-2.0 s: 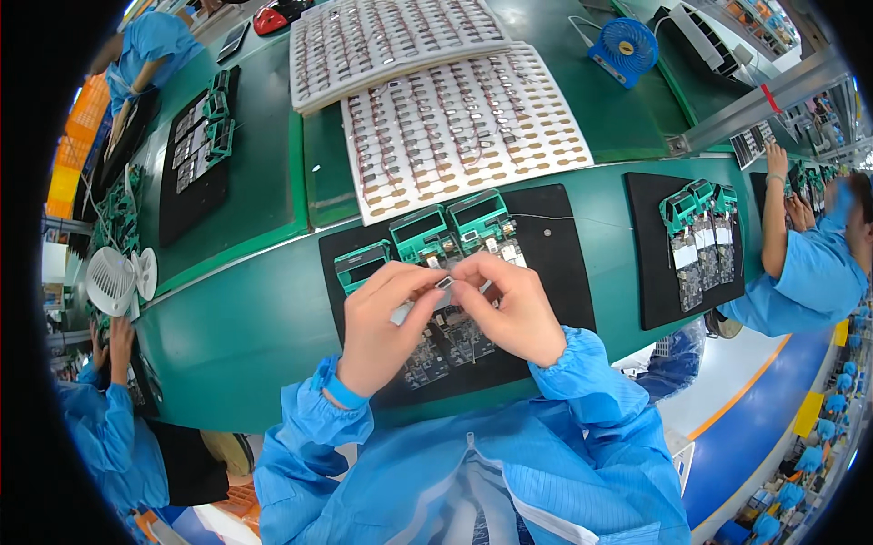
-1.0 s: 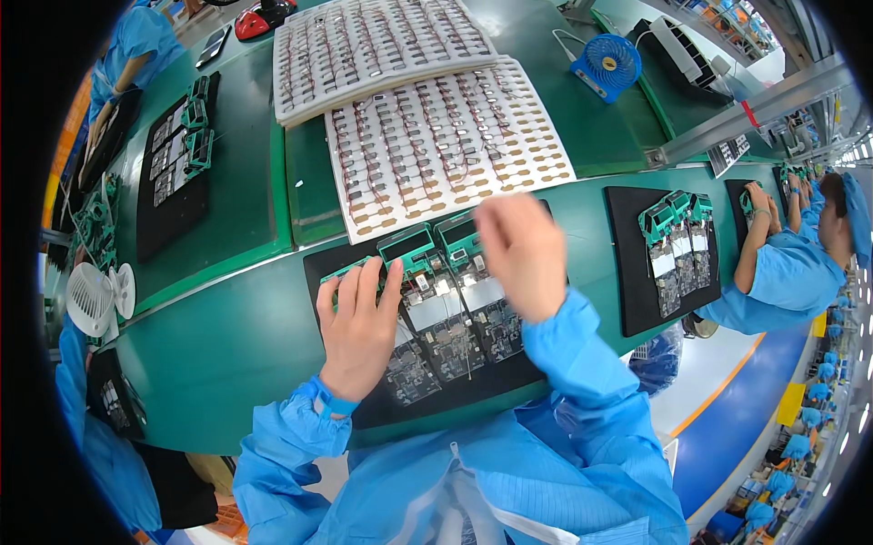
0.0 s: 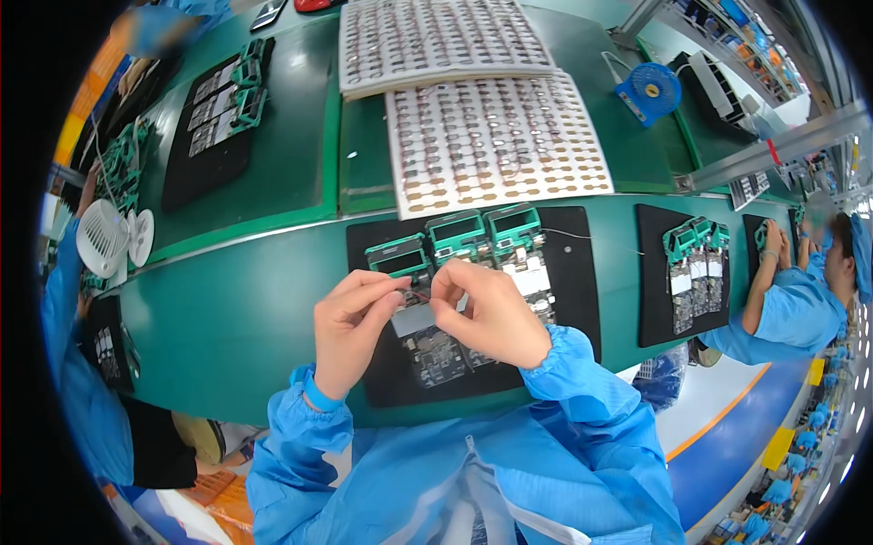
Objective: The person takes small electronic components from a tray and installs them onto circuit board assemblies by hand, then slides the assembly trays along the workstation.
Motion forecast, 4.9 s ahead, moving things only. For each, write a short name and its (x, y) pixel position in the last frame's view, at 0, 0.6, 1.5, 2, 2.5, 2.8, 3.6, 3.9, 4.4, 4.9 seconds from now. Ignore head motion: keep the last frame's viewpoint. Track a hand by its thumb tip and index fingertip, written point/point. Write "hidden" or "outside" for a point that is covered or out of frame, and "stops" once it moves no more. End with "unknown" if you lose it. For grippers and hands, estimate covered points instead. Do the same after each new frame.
black tray with three circuit boards: (217, 125) (217, 125) (217, 125) (217, 125) (217, 125) (217, 125) (217, 125) (224, 131) (222, 226) (255, 363)
small wired speaker component: (417, 286) (391, 291) (388, 267) (388, 270) (381, 270) (382, 268) hidden hidden hidden hidden
left hand: (394, 297)/(406, 280) (375, 294)/(380, 285) (358, 290)/(383, 270) (364, 287)/(381, 270) (363, 280)/(374, 269) (373, 273)/(372, 265) (178, 195)/(167, 189) (181, 177)/(172, 200) (195, 297)/(197, 289) (274, 440)/(279, 447)
right hand: (437, 309)/(444, 301) (413, 314)/(405, 300) (501, 251)/(507, 253) (469, 251)/(477, 251) (442, 255)/(447, 252) (479, 227)/(486, 225) (712, 373)/(707, 375) (631, 396)/(644, 387) (647, 349)/(646, 348) (356, 320)/(351, 315)

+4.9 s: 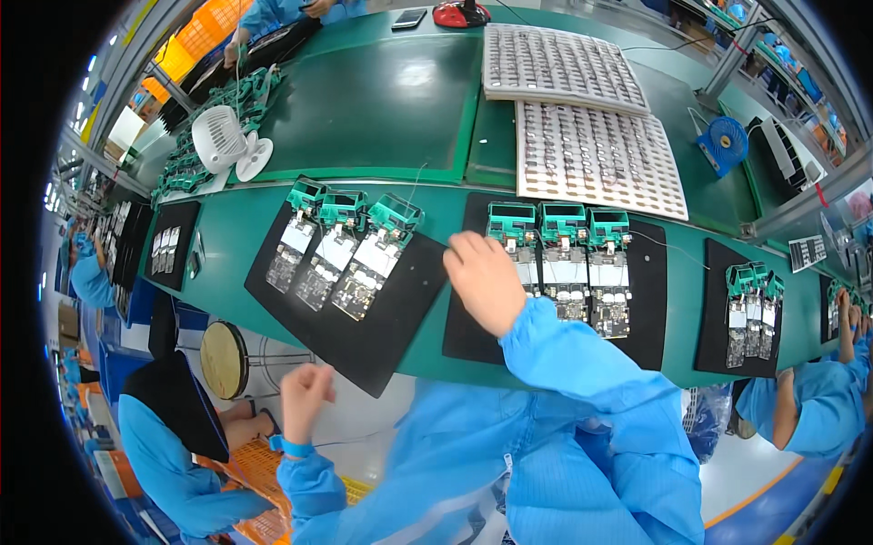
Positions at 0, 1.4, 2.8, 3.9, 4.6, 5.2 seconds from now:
black tray with three circuit boards: (559, 283) (687, 308) (691, 309) (720, 300) stops
black tray with three circuit boards: (349, 283) (458, 293) (459, 299) (576, 299) (586, 289) (586, 289)
bunch of small wired components: hidden hidden hidden (637, 132) (651, 200) (632, 278)
left hand: (326, 367)/(326, 377) (333, 302)/(327, 285) (327, 304)/(322, 288) (494, 255)/(487, 235) (594, 239)/(611, 202) (632, 263)/(636, 258)
right hand: (457, 271)/(454, 265) (636, 287)/(631, 278) (636, 322)/(643, 302) (638, 146)/(638, 142) (663, 212)/(655, 206) (634, 289)/(632, 284)

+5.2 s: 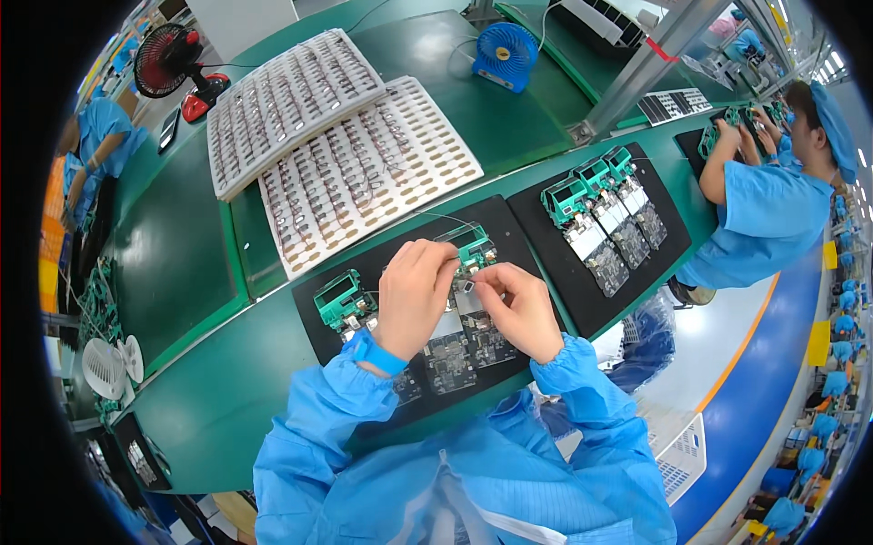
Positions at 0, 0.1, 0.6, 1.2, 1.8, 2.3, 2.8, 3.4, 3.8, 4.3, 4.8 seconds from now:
bunch of small wired components: (465, 278) (467, 279) (467, 286) (458, 298) (414, 305) (424, 298) (425, 296) (407, 341) (346, 318) (358, 316) (352, 308)
left hand: (453, 264)/(452, 257) (457, 268)/(456, 262) (449, 287)/(457, 265) (420, 295)/(442, 259) (400, 296)/(396, 285) (402, 304)/(401, 295) (400, 318)/(406, 292) (391, 352)/(400, 327) (333, 324)/(329, 310) (344, 326)/(341, 311) (328, 336)/(340, 311)
right hand: (478, 287)/(476, 280) (483, 286)/(479, 280) (485, 291)/(479, 284) (464, 302)/(459, 300) (428, 317)/(428, 313) (439, 321)/(437, 309) (438, 314)/(437, 305) (422, 327)/(422, 313) (360, 338)/(353, 327) (368, 334)/(359, 324) (459, 272)/(466, 273)

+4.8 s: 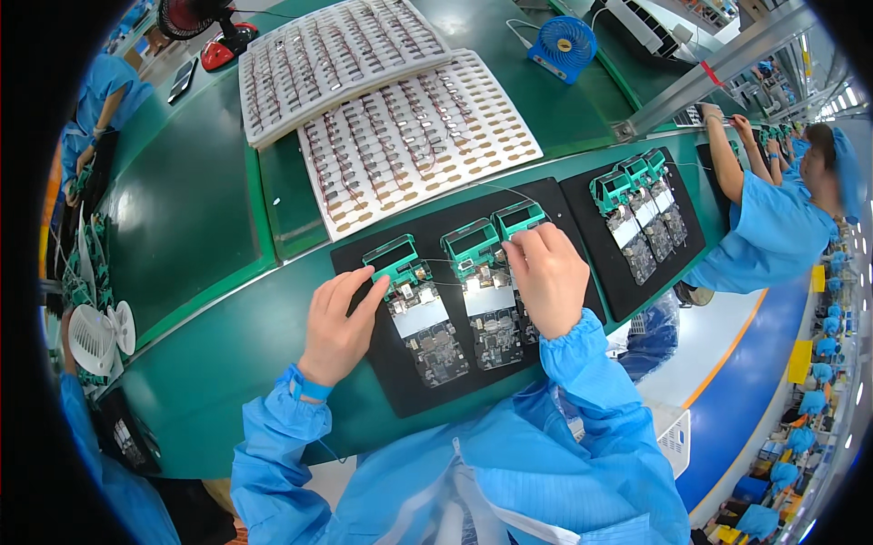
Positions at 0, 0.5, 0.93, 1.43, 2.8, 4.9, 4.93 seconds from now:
left hand: (362, 308)/(385, 281) (364, 299)/(379, 282) (363, 302)/(374, 287) (369, 297)/(377, 286) (351, 345)/(352, 322) (505, 339)/(516, 324) (506, 339)/(516, 324)
right hand: (511, 248)/(520, 250) (508, 244)/(524, 249) (544, 219)/(546, 221) (464, 272)/(474, 279) (600, 363)/(609, 355) (469, 210)/(462, 205) (466, 219)/(458, 215)

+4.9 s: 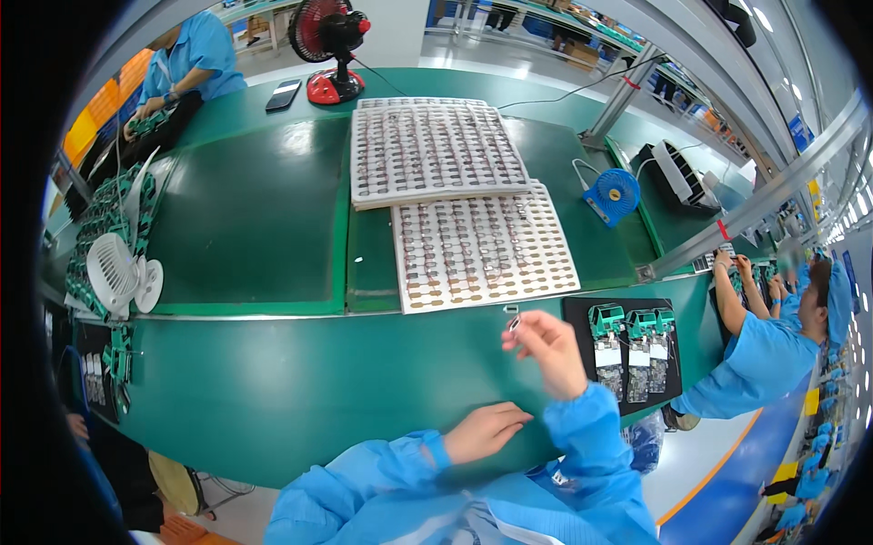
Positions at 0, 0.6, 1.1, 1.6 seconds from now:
bunch of small wired components: (513, 319) (439, 349) stops
left hand: (518, 428)/(529, 418) (526, 429)/(520, 437) (550, 382)/(565, 481) (387, 487)/(552, 489)
right hand: (517, 325)/(510, 320) (445, 358)/(435, 359) (450, 365)/(441, 363) (447, 365)/(438, 368)

